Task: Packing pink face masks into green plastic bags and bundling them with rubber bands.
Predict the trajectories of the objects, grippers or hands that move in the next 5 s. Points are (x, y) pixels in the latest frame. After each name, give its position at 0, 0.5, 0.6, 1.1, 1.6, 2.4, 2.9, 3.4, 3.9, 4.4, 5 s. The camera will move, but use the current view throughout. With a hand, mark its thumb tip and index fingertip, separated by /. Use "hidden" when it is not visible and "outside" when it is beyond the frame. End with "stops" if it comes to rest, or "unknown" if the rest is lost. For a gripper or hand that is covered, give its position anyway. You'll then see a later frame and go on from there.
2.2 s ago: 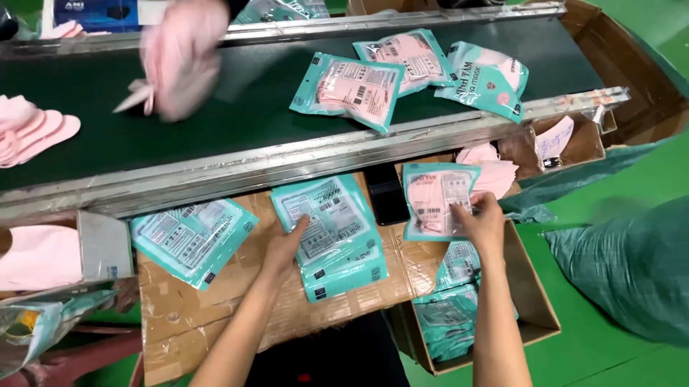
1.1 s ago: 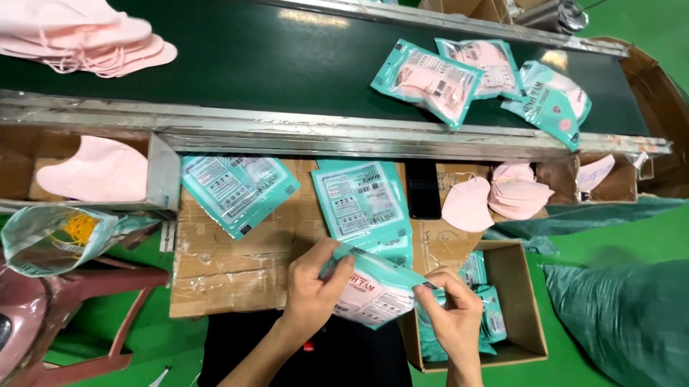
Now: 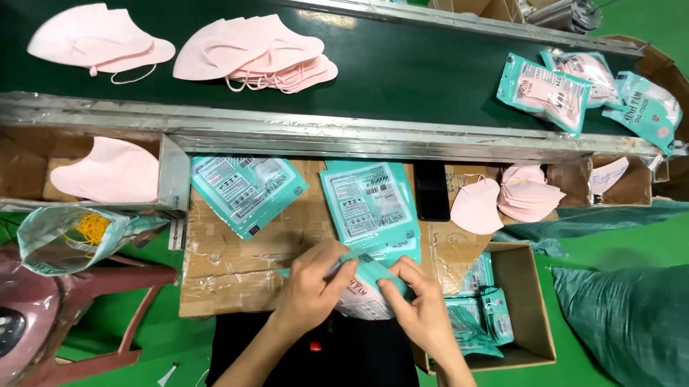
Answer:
green plastic mask bag: (367, 286) (396, 241) (451, 223) (473, 210) stops
green plastic mask bag: (369, 205) (369, 205) (369, 205) (369, 205) (369, 205) (369, 205) (370, 207) (369, 193) (365, 193) (391, 217) (360, 222)
stack of pink face masks: (365, 297) (394, 246) (442, 224) (471, 208) stops
stack of pink face masks: (255, 54) (255, 54) (255, 54) (305, 77) (274, 256) (270, 256) (472, 248) (420, 251) (431, 261) (405, 290) (394, 271)
left hand: (354, 263)/(352, 257) (360, 225)/(349, 190) (338, 174)/(322, 131) (307, 98)/(323, 78) (292, 291)/(252, 235) (284, 274)/(253, 228) (373, 248)/(374, 239) (382, 242)/(384, 233) (380, 232)/(384, 227) (372, 251)/(379, 244) (368, 260)/(365, 245)
right hand: (381, 284)/(386, 285) (450, 258)/(452, 247) (498, 246)/(497, 236) (439, 231)/(459, 198) (291, 295)/(299, 235) (291, 283)/(311, 219) (478, 257)/(477, 242) (432, 246)/(424, 235) (446, 248)/(438, 235) (396, 262)/(405, 255) (407, 259)/(421, 243)

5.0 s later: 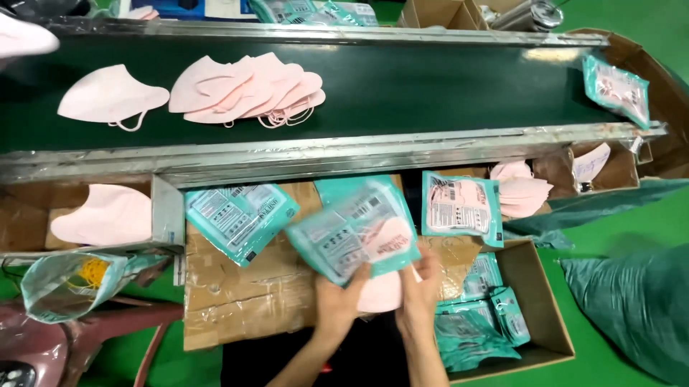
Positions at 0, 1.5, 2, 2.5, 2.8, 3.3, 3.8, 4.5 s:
green plastic mask bag: (353, 231) (357, 282) (352, 293) (362, 297) (340, 285) (336, 286) (333, 285) (359, 271)
stack of pink face masks: (383, 269) (358, 295) (356, 300) (352, 298) (334, 287) (332, 286) (331, 287) (355, 272)
left hand: (365, 267)/(360, 253) (341, 268)/(340, 260) (358, 285)/(353, 267) (323, 286)/(334, 272) (317, 275)/(323, 268) (311, 282)/(315, 273) (305, 280)/(313, 275) (307, 243)/(320, 249)
right hand: (402, 261)/(414, 245) (386, 288)/(387, 277) (376, 292)/(381, 287) (383, 293)/(384, 272) (384, 300)/(383, 272) (364, 305)/(376, 263) (352, 309)/(365, 258) (392, 294)/(391, 275)

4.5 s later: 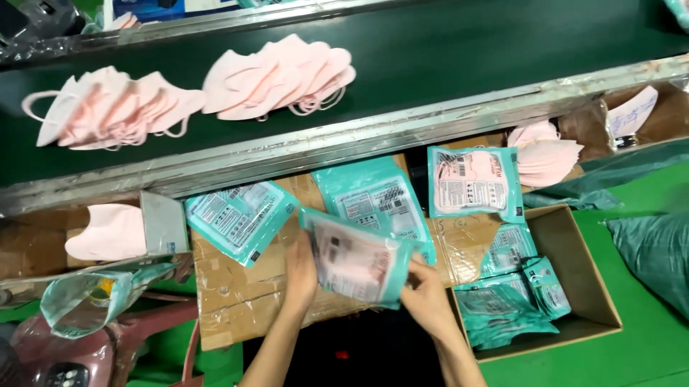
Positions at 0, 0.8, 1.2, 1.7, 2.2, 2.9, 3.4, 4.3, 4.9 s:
green plastic mask bag: (357, 260) (413, 220) stops
green plastic mask bag: (241, 218) (241, 218) (234, 210) (232, 213) (288, 214) (311, 223) (327, 264) (360, 268) (614, 1)
stack of pink face masks: (353, 261) (301, 265) (325, 234) (278, 237) (306, 264) (307, 225) (317, 243) (340, 286) hidden
stack of pink face masks: (124, 109) (124, 109) (124, 109) (124, 109) (124, 109) (124, 109) (124, 109) (124, 109) (226, 148)
left hand: (303, 235)/(318, 240) (290, 285)/(279, 263) (258, 242)/(250, 228) (275, 243)/(272, 225) (289, 267)/(291, 251) (335, 289)/(335, 278) (299, 282)/(294, 268) (317, 264)/(315, 258) (267, 156)/(269, 128)
right hand: (391, 282)/(391, 262) (334, 276)/(365, 224) (343, 232)/(342, 231) (287, 221)/(289, 207) (306, 243)/(314, 229) (343, 257)/(334, 252) (349, 267)/(348, 255) (360, 255)/(362, 243) (364, 180)/(368, 146)

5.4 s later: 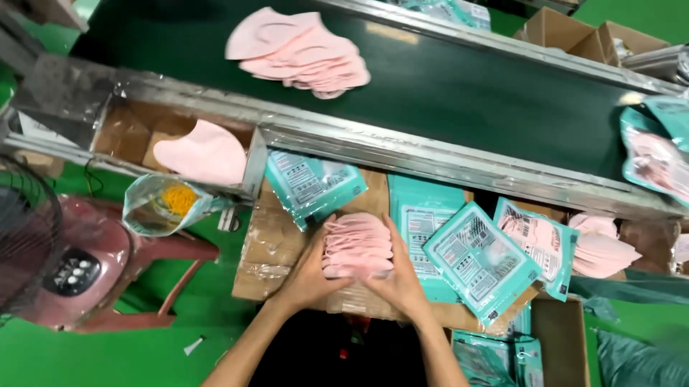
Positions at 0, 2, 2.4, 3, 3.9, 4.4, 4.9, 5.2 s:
green plastic mask bag: (537, 243) (537, 243) (537, 243) (537, 243) (537, 243) (527, 246) (635, 277) (473, 269)
green plastic mask bag: (481, 262) (481, 262) (481, 262) (481, 262) (481, 262) (511, 278) (451, 239) (442, 217)
green plastic mask bag: (313, 186) (356, 223) (377, 266) (392, 305) (414, 311) (647, 152) stops
stack of pink face masks: (534, 240) (534, 240) (534, 240) (534, 240) (534, 240) (523, 244) (620, 268) (463, 267)
stack of pink face masks: (357, 246) (356, 221) (369, 255) (389, 311) (410, 322) (650, 154) stops
right hand: (354, 283)/(386, 218) (380, 264)/(371, 252) (392, 285)/(403, 271) (448, 277)/(447, 271) (444, 298)/(449, 288) (568, 286)/(574, 283) (670, 324)/(677, 316) (538, 319)/(533, 305)

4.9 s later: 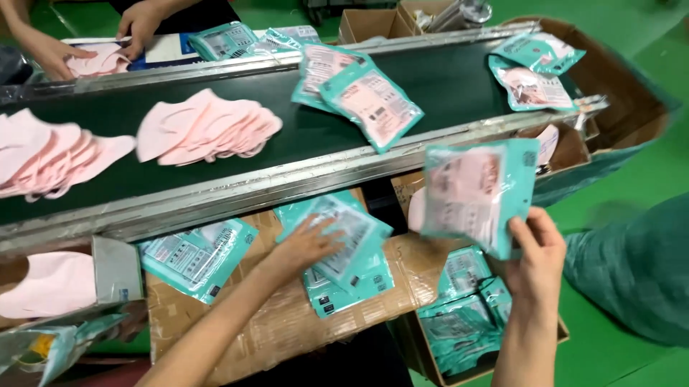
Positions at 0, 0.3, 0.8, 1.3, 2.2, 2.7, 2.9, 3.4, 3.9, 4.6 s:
green plastic mask bag: (478, 196) (358, 255) (287, 303) (291, 299) (289, 272) (319, 257) stops
green plastic mask bag: (336, 235) (307, 220) stops
green plastic mask bag: (199, 258) (199, 258) (199, 258) (199, 258) (199, 258) (199, 258) (199, 258) (199, 258) (181, 252) (194, 266)
stack of pink face masks: (467, 193) (353, 258) (284, 301) (287, 298) (452, 263) (322, 287) (238, 306) (239, 328) (286, 263) (240, 317)
left hand: (319, 261)/(349, 243) (332, 273)/(336, 253) (279, 304)/(288, 288) (278, 304)/(284, 292) (247, 255)/(258, 268) (314, 315)/(306, 292) (241, 323)/(233, 307) (227, 345)/(188, 313) (217, 267)/(213, 259) (199, 323)/(193, 316)
right hand: (509, 222)/(511, 213) (418, 271)/(411, 262) (338, 313)/(339, 289) (342, 303)/(349, 290) (453, 281)/(453, 275) (348, 307)/(356, 283) (290, 328)/(315, 280) (255, 332)/(251, 303) (295, 262)/(294, 242) (243, 301)/(248, 284)

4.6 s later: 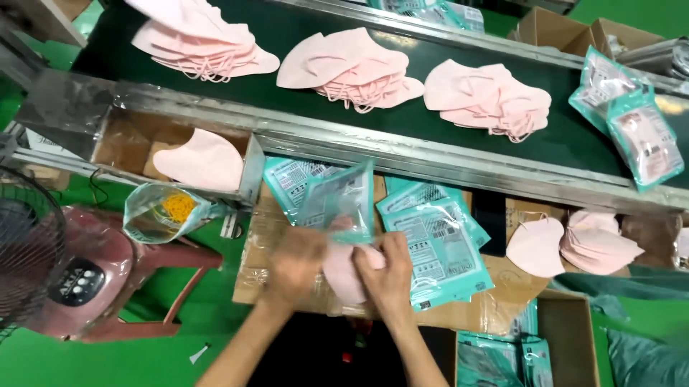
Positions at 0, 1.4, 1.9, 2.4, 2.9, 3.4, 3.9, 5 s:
green plastic mask bag: (337, 204) (377, 301) (424, 298) outside outside stops
green plastic mask bag: (291, 183) (291, 183) (291, 183) (291, 183) (291, 183) (291, 183) (291, 183) (290, 201)
stack of pink face masks: (350, 266) (381, 309) (445, 305) hidden hidden hidden hidden hidden
stack of pink face masks: (487, 99) (487, 99) (487, 99) (605, 131) (517, 242) (348, 276) (344, 262) (328, 236)
left hand: (322, 254)/(322, 247) (348, 271)/(353, 261) (440, 265)/(439, 257) (654, 188)/(675, 123) (531, 231)/(575, 223) (332, 288)/(318, 247) (334, 289)/(312, 236) (311, 239)/(311, 232)
right hand: (358, 254)/(367, 241) (440, 274)/(442, 264) (471, 283)/(475, 289) outside (592, 248)/(656, 230) (343, 294)/(381, 227) (332, 297)/(371, 222) (352, 236)/(358, 224)

